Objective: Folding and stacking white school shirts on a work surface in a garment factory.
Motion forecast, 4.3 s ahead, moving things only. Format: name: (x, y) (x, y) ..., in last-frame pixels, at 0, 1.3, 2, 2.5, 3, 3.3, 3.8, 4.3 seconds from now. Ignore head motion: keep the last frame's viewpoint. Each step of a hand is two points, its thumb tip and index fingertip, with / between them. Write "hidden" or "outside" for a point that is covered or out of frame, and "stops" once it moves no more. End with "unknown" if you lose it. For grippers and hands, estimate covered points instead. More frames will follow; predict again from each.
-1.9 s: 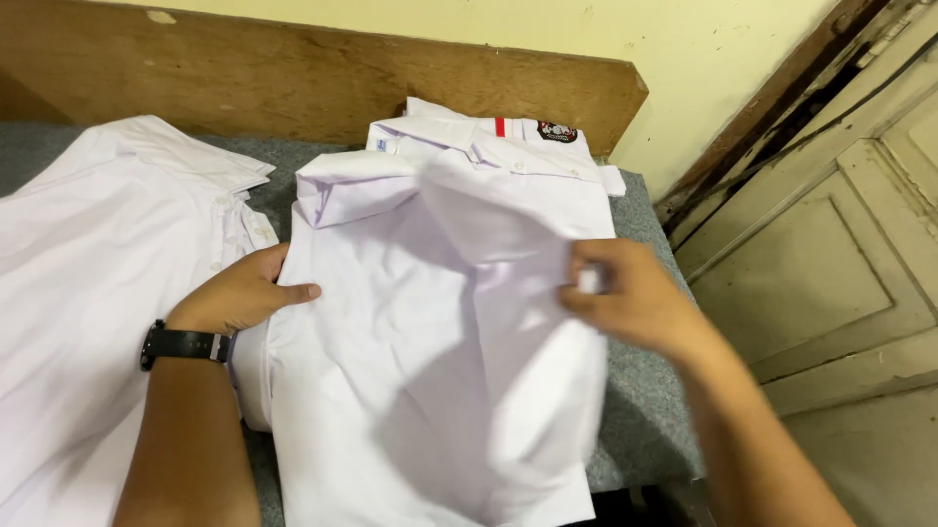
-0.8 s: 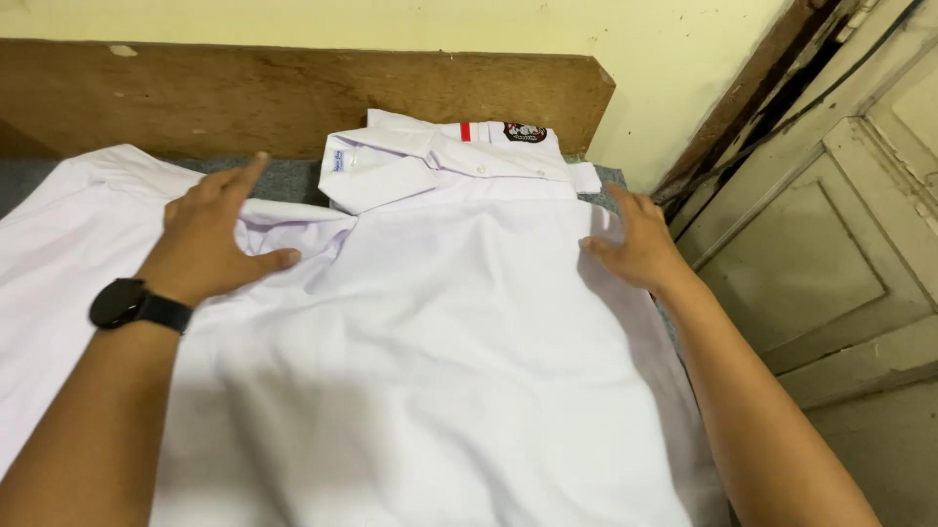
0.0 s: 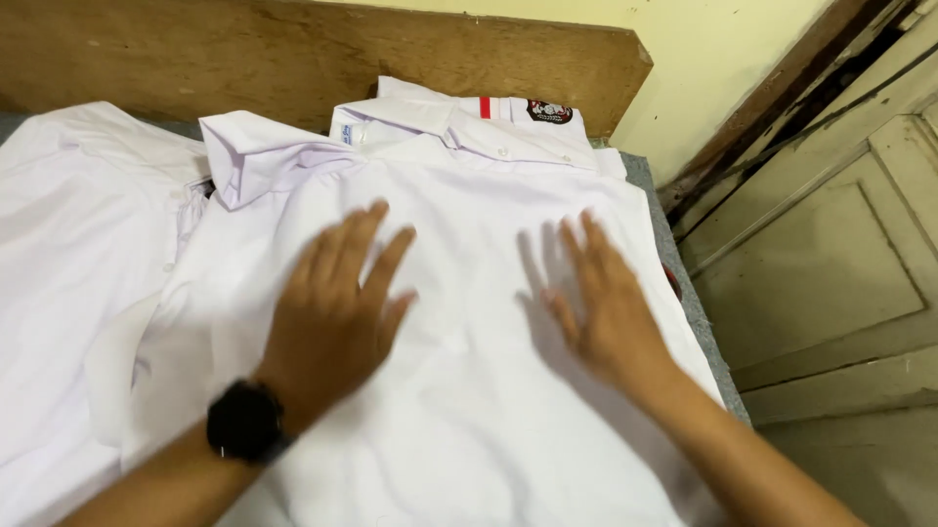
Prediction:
white school shirt: (425, 344) (439, 411) (435, 490) (444, 430) (444, 415) (438, 384) stops
red-handled scissors: hidden hidden hidden (628, 245) (628, 245) (636, 239) (663, 232) (620, 200)
left hand: (402, 294)/(398, 224) outside outside (334, 323)/(287, 285) (398, 310)/(369, 241) (407, 304)/(371, 244) (397, 315)/(369, 246) (398, 312)/(370, 244)
right hand: (558, 292)/(572, 225) (730, 489)/(721, 478) (716, 509)/(749, 441) (571, 331)/(599, 284) (637, 258)/(649, 248) (641, 245)/(650, 231) (639, 244)/(661, 234) (609, 197)/(627, 177)

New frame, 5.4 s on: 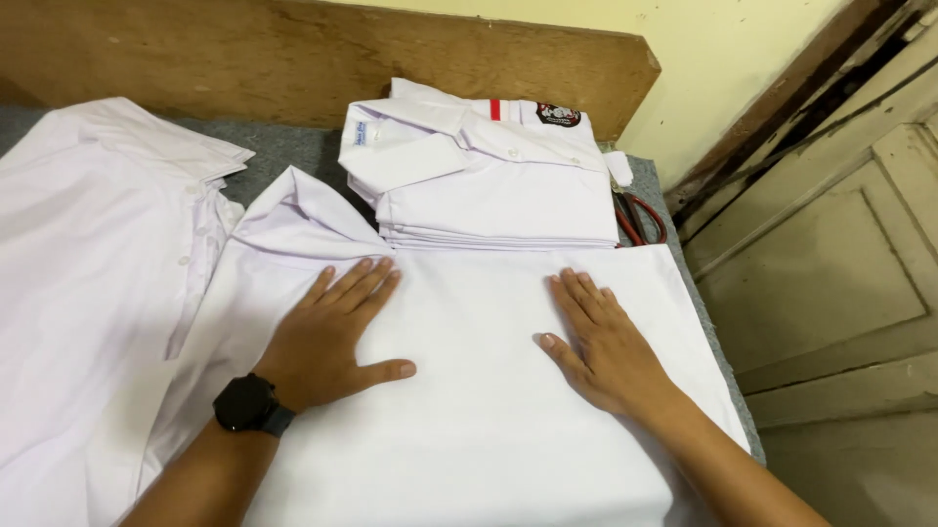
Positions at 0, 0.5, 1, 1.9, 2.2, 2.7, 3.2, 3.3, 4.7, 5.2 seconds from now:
white school shirt: (440, 388) (440, 388) (440, 388) (440, 388) (440, 388) (440, 388) (437, 390) (432, 393) (451, 405) (452, 417)
left hand: (416, 362)/(400, 276) (410, 379)/(373, 279) (408, 382)/(365, 276) (428, 391)/(392, 308) (433, 394)/(395, 307) (402, 406)/(376, 329) (351, 453)/(332, 370) (353, 451)/(334, 369) outside outside
right hand: (545, 329)/(557, 279) (425, 347)/(418, 313) (415, 327)/(417, 312) (656, 262)/(663, 289) (644, 271)/(665, 237) (768, 391)/(751, 365) outside/(696, 510) outside/(698, 521) (751, 479)/(744, 490) (743, 500)/outside

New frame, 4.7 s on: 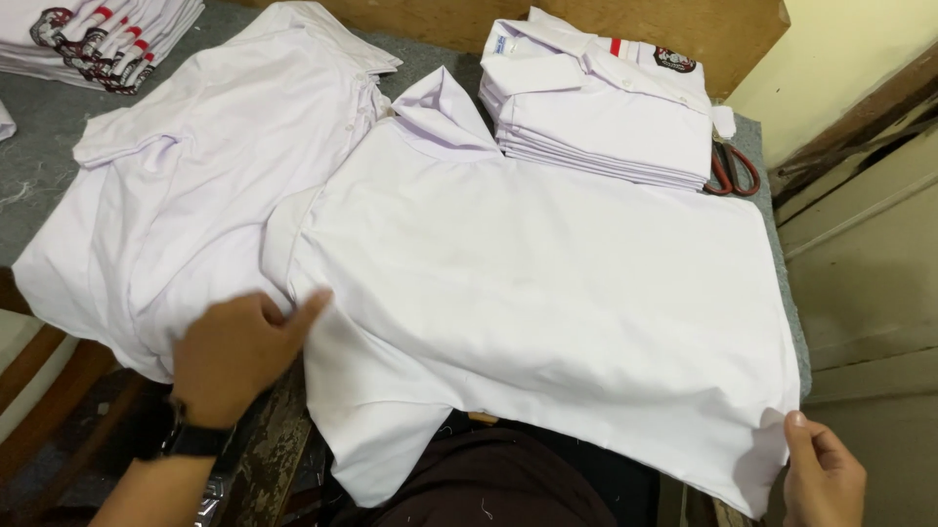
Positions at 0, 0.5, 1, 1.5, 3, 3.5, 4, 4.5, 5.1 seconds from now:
white school shirt: (528, 293) (529, 296) (516, 280) (533, 258) (511, 258) stops
left hand: (325, 301)/(273, 339) (313, 364)/(319, 336) (511, 330)/(504, 314) (696, 332)/(690, 295) unknown
right hand: (793, 414)/(783, 426) (781, 412)/(760, 440) (755, 372)/(768, 357) (769, 363)/(773, 360) (748, 298)/(743, 292) (776, 295)/(764, 305) (802, 301)/(786, 310) (824, 299)/(806, 308) (761, 315)/(770, 319)

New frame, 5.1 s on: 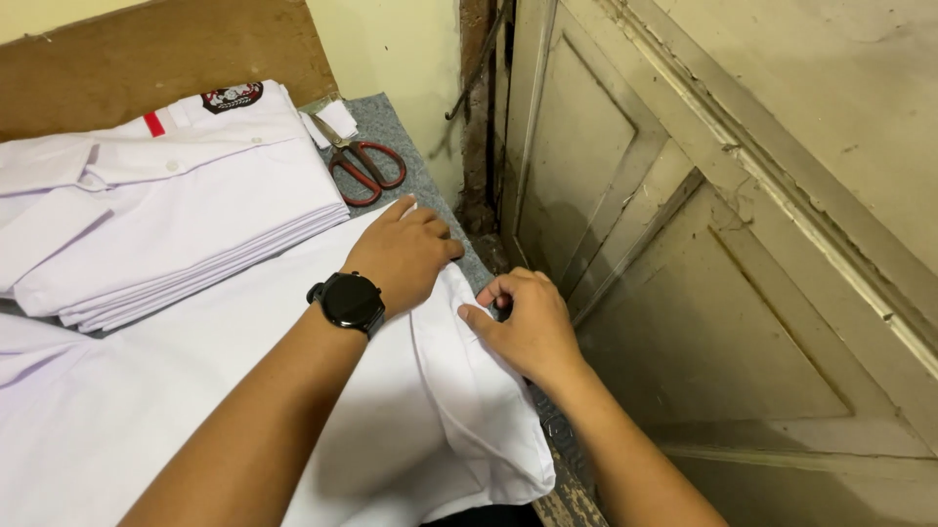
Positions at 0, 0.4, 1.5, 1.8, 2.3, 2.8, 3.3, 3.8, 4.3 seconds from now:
red-handled scissors: (356, 160) (356, 160) (356, 160) (356, 160) (352, 159) (401, 138) (567, 339) (537, 308) (526, 303)
left hand: (440, 260)/(454, 253) (423, 241)/(420, 241) (431, 275)/(434, 292) (445, 266)/(444, 280) (445, 277)/(445, 285) (435, 274)/(441, 284) (443, 263)/(445, 273) (445, 258)/(445, 264) (455, 256)/(450, 261)
right hand: (468, 312)/(483, 304) (472, 314)/(486, 319) (477, 316)/(490, 317) (476, 315)/(490, 320) (371, 176)/(371, 153) (407, 169)/(411, 133) (560, 363)/(556, 306) (534, 335)/(534, 282) (521, 327)/(520, 274)

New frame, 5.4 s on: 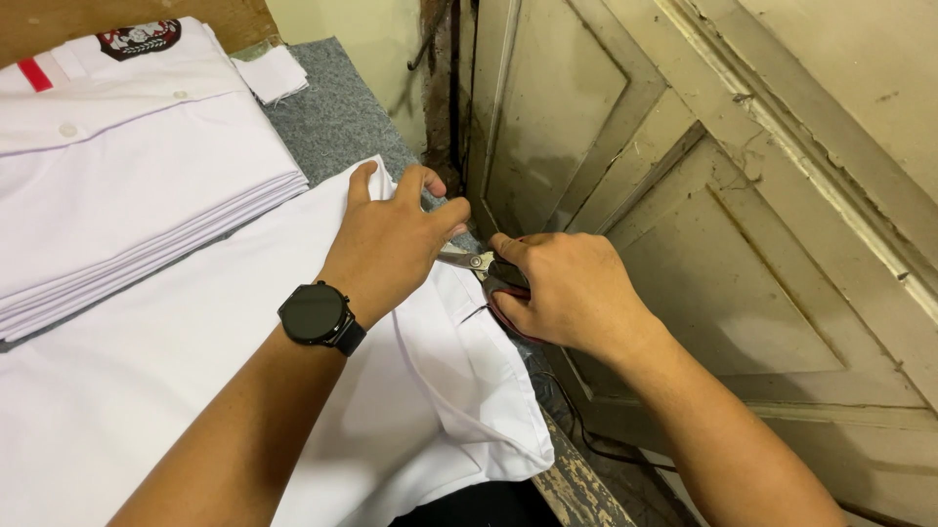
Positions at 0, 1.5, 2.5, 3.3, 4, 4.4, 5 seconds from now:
red-handled scissors: (495, 271) (491, 272) (527, 264) (338, 145) (302, 151) stops
left hand: (454, 225)/(463, 213) (454, 226)/(465, 213) (421, 195)/(407, 199) (325, 235)/(345, 246) (315, 227)/(338, 237) (323, 230)/(344, 244) (323, 235)/(339, 246)
right hand: (504, 297)/(498, 242) (503, 299)/(495, 245) (535, 290)/(529, 227) (342, 161)/(361, 135) (325, 192)/(328, 184) (370, 224)/(366, 226) (405, 177)/(406, 131)

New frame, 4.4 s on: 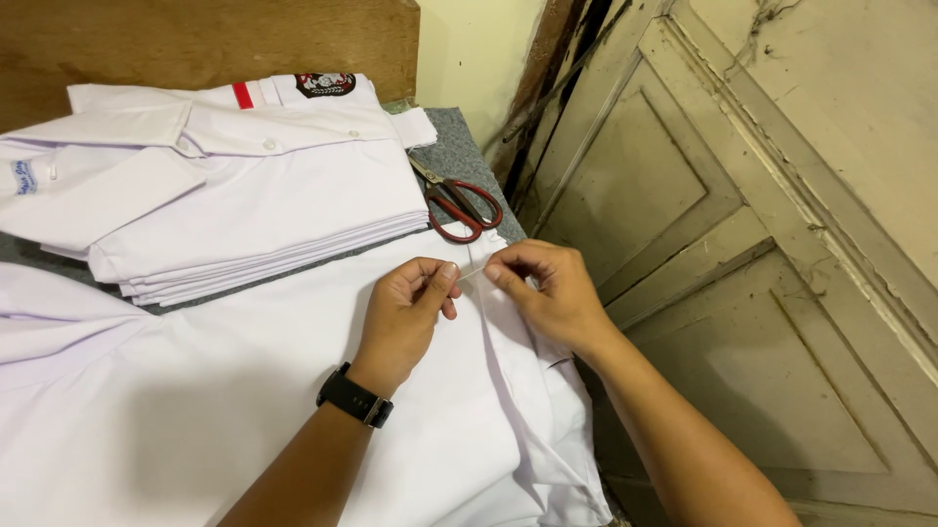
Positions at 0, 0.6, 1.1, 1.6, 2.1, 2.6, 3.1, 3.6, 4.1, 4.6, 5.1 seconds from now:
red-handled scissors: (451, 199) (451, 199) (439, 182) (442, 174) stops
left hand: (450, 264)/(459, 278) (451, 268)/(459, 280) (453, 269)/(460, 281) (446, 264)/(455, 276) (272, 351)/(253, 324) outside/(128, 496) outside/(114, 525) outside outside/(119, 525) outside outside
right hand: (493, 266)/(489, 267) (514, 232)/(521, 196) (429, 229)/(445, 176) (490, 281)/(491, 257) (490, 223)/(494, 227) (517, 338)/(529, 325) (563, 366)/(577, 382) (566, 343)/(580, 366) (567, 350)/(586, 378) (548, 460)/(580, 461) (602, 491)/(600, 483)

